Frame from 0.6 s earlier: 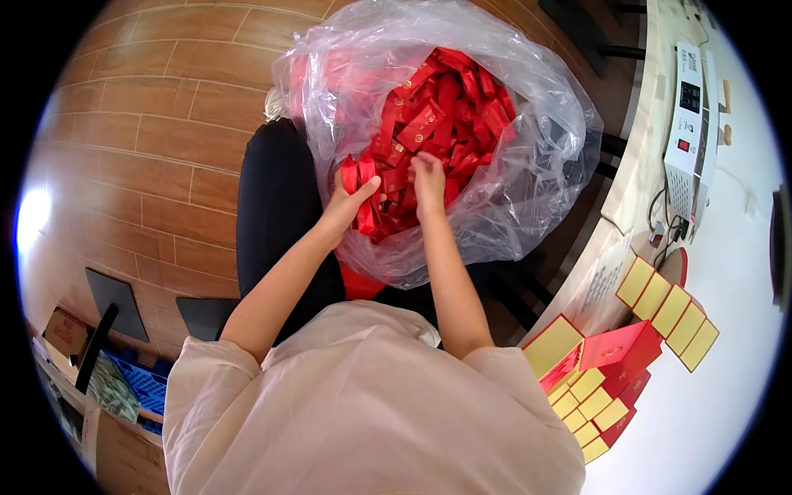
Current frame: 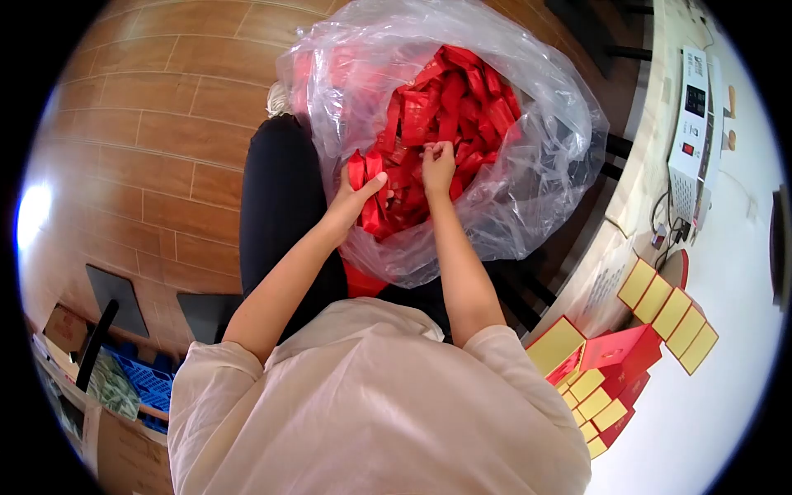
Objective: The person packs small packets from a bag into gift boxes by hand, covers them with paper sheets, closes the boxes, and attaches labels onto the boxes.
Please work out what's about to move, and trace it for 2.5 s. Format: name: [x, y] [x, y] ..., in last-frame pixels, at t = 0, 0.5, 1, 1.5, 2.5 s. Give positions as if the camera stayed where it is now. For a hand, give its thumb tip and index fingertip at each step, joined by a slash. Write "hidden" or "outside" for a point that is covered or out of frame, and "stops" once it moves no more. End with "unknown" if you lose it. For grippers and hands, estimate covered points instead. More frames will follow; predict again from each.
bunch of red packets: [368, 189] [366, 193] [368, 191] [405, 272] [572, 431]
small red packet: [417, 120] [419, 110] [423, 180] hidden hidden
left hand: [383, 173]/[368, 163] [383, 180]/[370, 168] [381, 173]/[371, 163] [407, 241]/[420, 232] [567, 440]/[600, 411]
right hand: [426, 146]/[432, 146] [397, 117]/[435, 106] [437, 180]/[436, 165] [422, 283]/[449, 248] [580, 439]/[595, 424]

